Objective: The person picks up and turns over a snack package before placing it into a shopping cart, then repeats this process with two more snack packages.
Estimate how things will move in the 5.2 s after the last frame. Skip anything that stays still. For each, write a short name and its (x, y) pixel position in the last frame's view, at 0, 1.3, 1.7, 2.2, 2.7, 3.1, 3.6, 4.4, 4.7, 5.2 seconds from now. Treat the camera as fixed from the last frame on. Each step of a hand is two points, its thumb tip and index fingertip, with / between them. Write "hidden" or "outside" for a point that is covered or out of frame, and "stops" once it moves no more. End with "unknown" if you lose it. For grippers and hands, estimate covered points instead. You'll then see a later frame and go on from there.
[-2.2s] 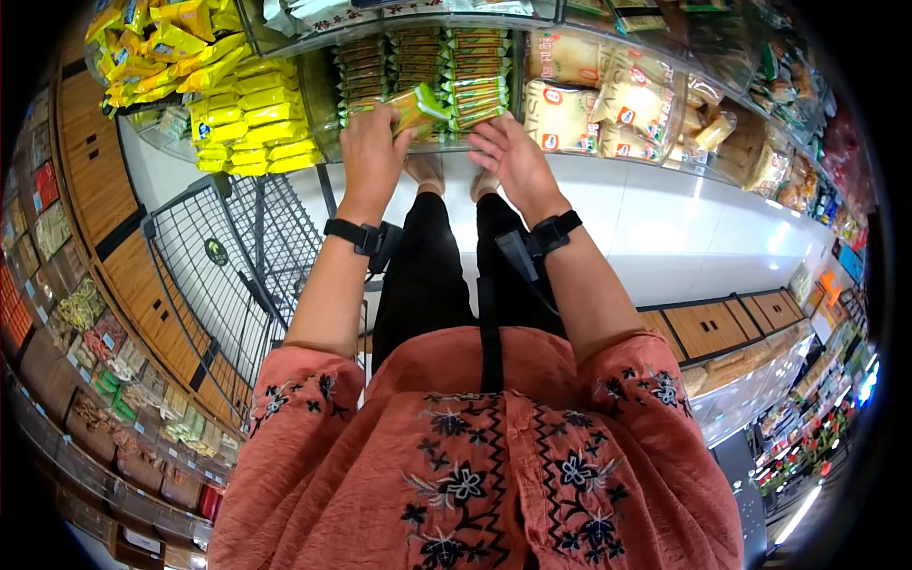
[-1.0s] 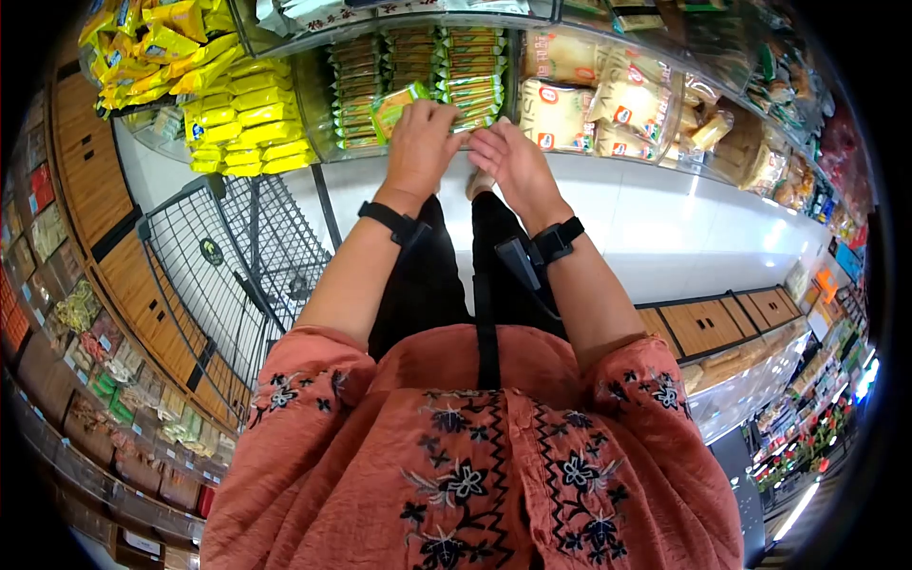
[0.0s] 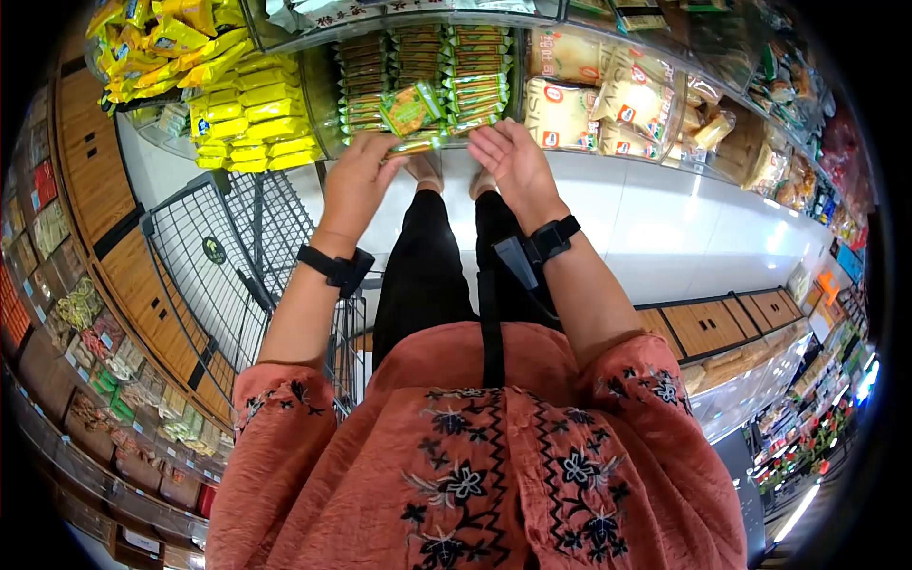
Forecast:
green and orange snack packet: (416, 144) (490, 124) (477, 128) (477, 128) (477, 128) hidden hidden hidden hidden hidden
green and orange snack packet: hidden hidden hidden (366, 104) (447, 149) (473, 138) stops
left hand: (404, 159)/(397, 141) (479, 112)/(446, 89) (405, 113)/(382, 83) (409, 129)/(390, 101) (424, 163)/(424, 143) (459, 153)/(459, 136) (472, 149)/(473, 125) (471, 141)/(436, 126) (474, 145)/(439, 130) (480, 143)/(449, 136)
right hand: (510, 121)/(492, 121) (504, 138)/(497, 133) (490, 148)/(476, 147) (479, 150)/(474, 138) (489, 144)/(476, 138) (501, 148)/(495, 131) (504, 149)/(505, 133) (496, 146)/(501, 133) (500, 150)/(506, 139) (513, 146)/(516, 137)

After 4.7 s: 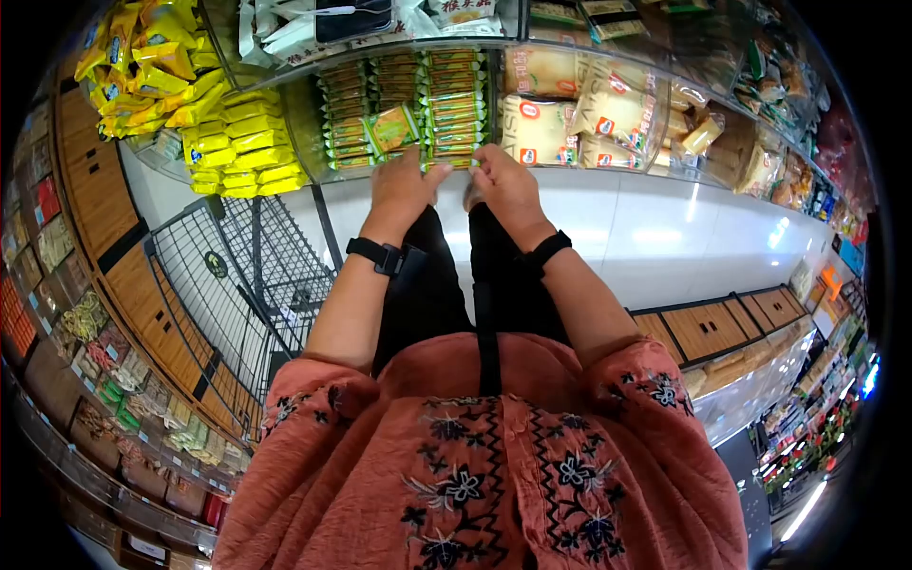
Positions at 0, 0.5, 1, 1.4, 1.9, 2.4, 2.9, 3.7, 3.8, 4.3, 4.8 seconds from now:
green and orange snack packet: (390, 130) (390, 130) (390, 130) (390, 130) (390, 130) (390, 130) (390, 130) (369, 139) (362, 141) (366, 151) (385, 102)
left hand: (450, 168)/(417, 152) (457, 164)/(428, 158) (463, 162)/(429, 151) (450, 121)/(419, 109) (455, 100)/(422, 96) (459, 71)/(415, 56) (370, 129)/(356, 116) (360, 137)/(350, 130) (349, 139)/(344, 135) (344, 154)/(347, 140) (393, 102)/(388, 102)
right hand: (476, 172)/(481, 160) (488, 166)/(491, 158) (485, 166)/(487, 140) (476, 160)/(479, 136) (476, 147)/(478, 124) (483, 151)/(490, 140) (483, 142)/(494, 135) (484, 163)/(487, 152) (497, 173)/(497, 164) (602, 203)/(591, 191) (617, 224)/(608, 215)

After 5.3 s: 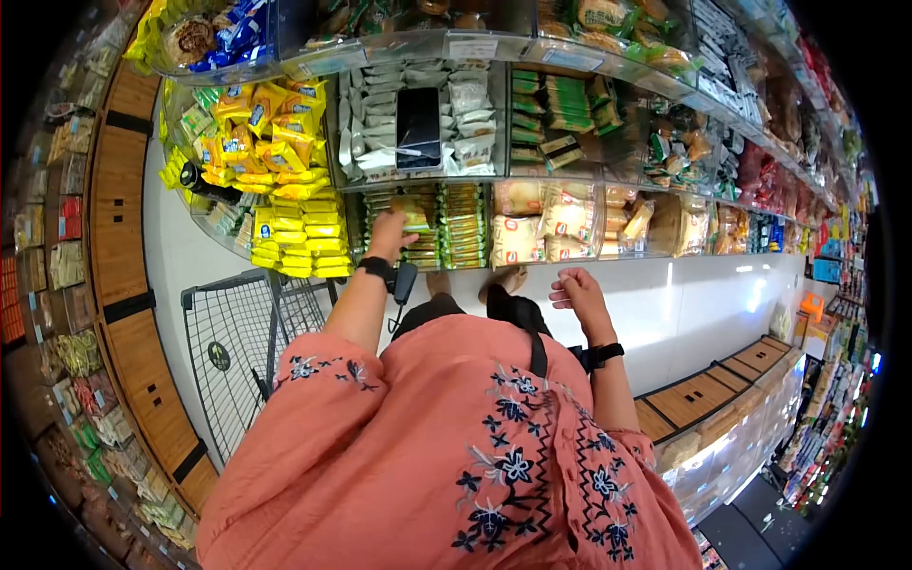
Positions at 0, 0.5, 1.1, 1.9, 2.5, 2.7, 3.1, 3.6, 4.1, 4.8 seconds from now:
green and orange snack packet: (415, 215) (459, 220) (460, 223) (456, 224) (458, 225) (451, 224) (460, 243) (456, 224) (452, 231) (463, 226)
left hand: (403, 213)/(406, 212) (454, 225)/(456, 231) (447, 219)/(439, 228) (443, 233)/(438, 238) (445, 231)/(441, 235) (436, 230)/(435, 234) (433, 234)/(441, 234) (429, 235)/(436, 222) (424, 225)/(433, 217) (442, 223)/(446, 217)
right hand: (564, 277)/(560, 276) (562, 265)/(558, 266) (562, 277)/(557, 275) (557, 288)/(552, 285) (553, 290)/(548, 289) (544, 279)/(540, 279) (492, 238)/(491, 231) (473, 234)/(473, 236) (477, 231)/(476, 230) (485, 233)/(483, 231)

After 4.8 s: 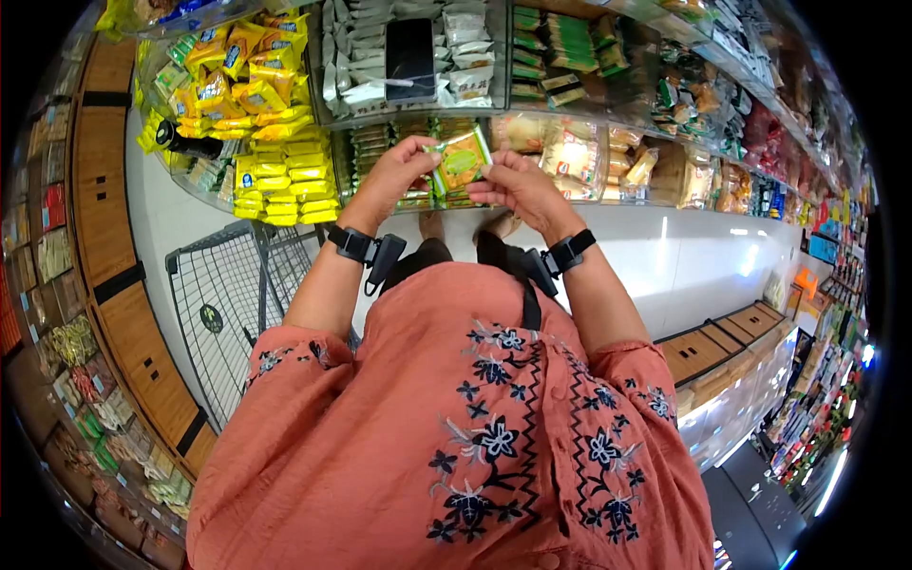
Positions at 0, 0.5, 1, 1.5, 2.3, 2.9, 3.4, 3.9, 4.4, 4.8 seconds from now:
black smartphone: (410, 60) (410, 60) (410, 60) (411, 50) (425, 50) (558, 88) (545, 83) (552, 81) (539, 77) (595, 85)
left hand: (437, 155)/(441, 150) (437, 155)/(438, 157) (440, 151)/(433, 149) (437, 81)/(387, 45) (448, 75)/(425, 61) (590, 130)/(550, 88) (553, 131)/(533, 97) (576, 131)/(561, 131) (576, 166)/(556, 153) (502, 164)/(483, 159)
right hand: (485, 166)/(482, 164) (526, 165)/(518, 164) (530, 165)/(522, 167) (513, 151)/(504, 151) (546, 110)/(526, 114) (586, 88)/(574, 93) (569, 81)/(560, 93) (576, 80)/(574, 93) (560, 71)/(556, 81) (628, 95)/(611, 91)

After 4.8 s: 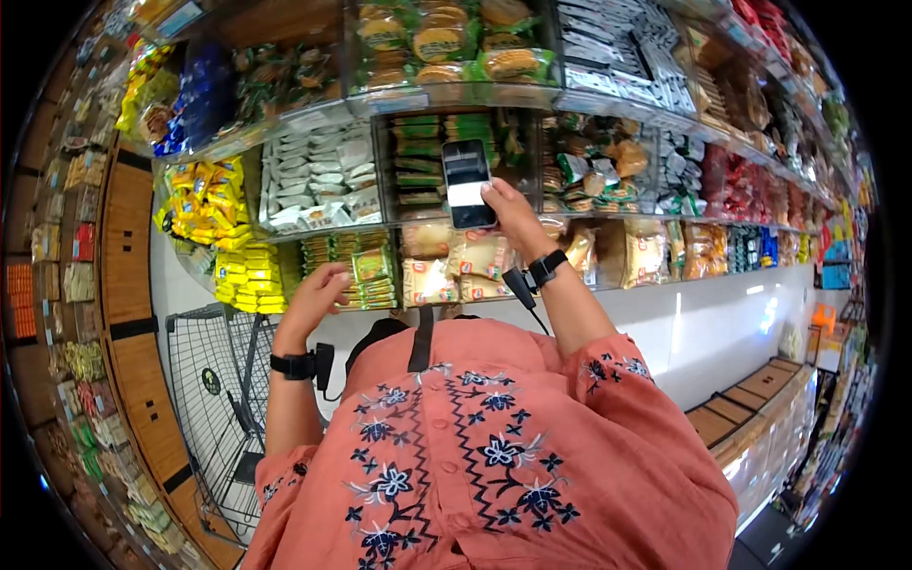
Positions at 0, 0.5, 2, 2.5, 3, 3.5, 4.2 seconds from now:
black smartphone: (467, 182) (565, 182) (422, 56) (413, 44) stops
left hand: (346, 275)/(347, 270) (340, 268)/(340, 262) (324, 305)/(326, 303) (322, 284)/(324, 282) (288, 230)/(279, 214) (301, 218)/(295, 190) (251, 219)/(237, 193)
right hand: (483, 187)/(474, 187) (583, 188)/(574, 184) (425, 60)/(435, 55) (414, 86)/(435, 53) (416, 104)/(444, 68) (387, 154)/(401, 125) (330, 234)/(335, 218)

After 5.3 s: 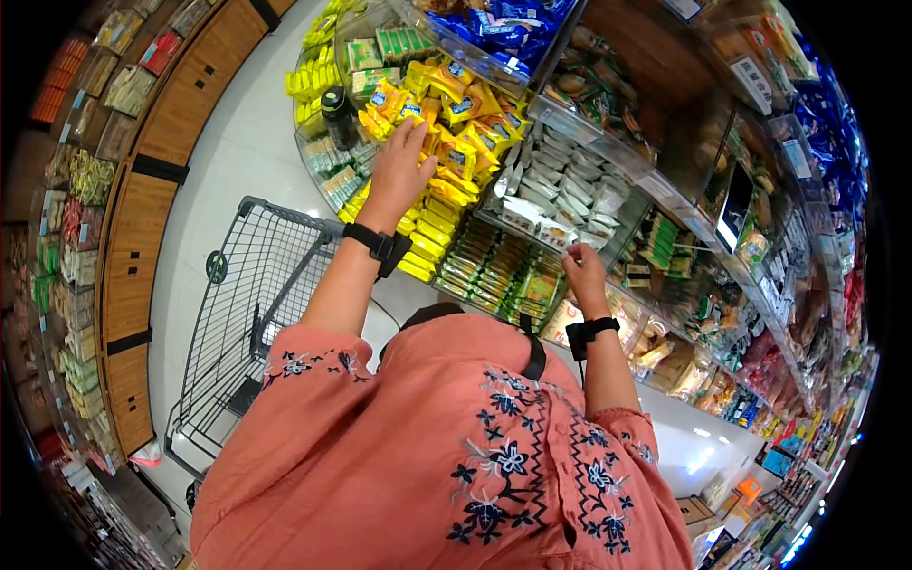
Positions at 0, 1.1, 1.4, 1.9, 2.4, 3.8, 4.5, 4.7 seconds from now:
left hand: (433, 159)/(424, 125) (431, 132)/(398, 104) (466, 84)/(429, 58) (443, 107)/(430, 87) (450, 104)/(421, 52) (446, 168)/(421, 98) (474, 143)/(418, 102) (479, 130)/(421, 106)
right hand: (565, 256)/(571, 251) (568, 259)/(572, 250) (573, 256)/(575, 250) (517, 196)/(521, 185) (494, 146)/(527, 123) (482, 134)/(520, 119) (481, 116)/(502, 113) (488, 104)/(494, 112)

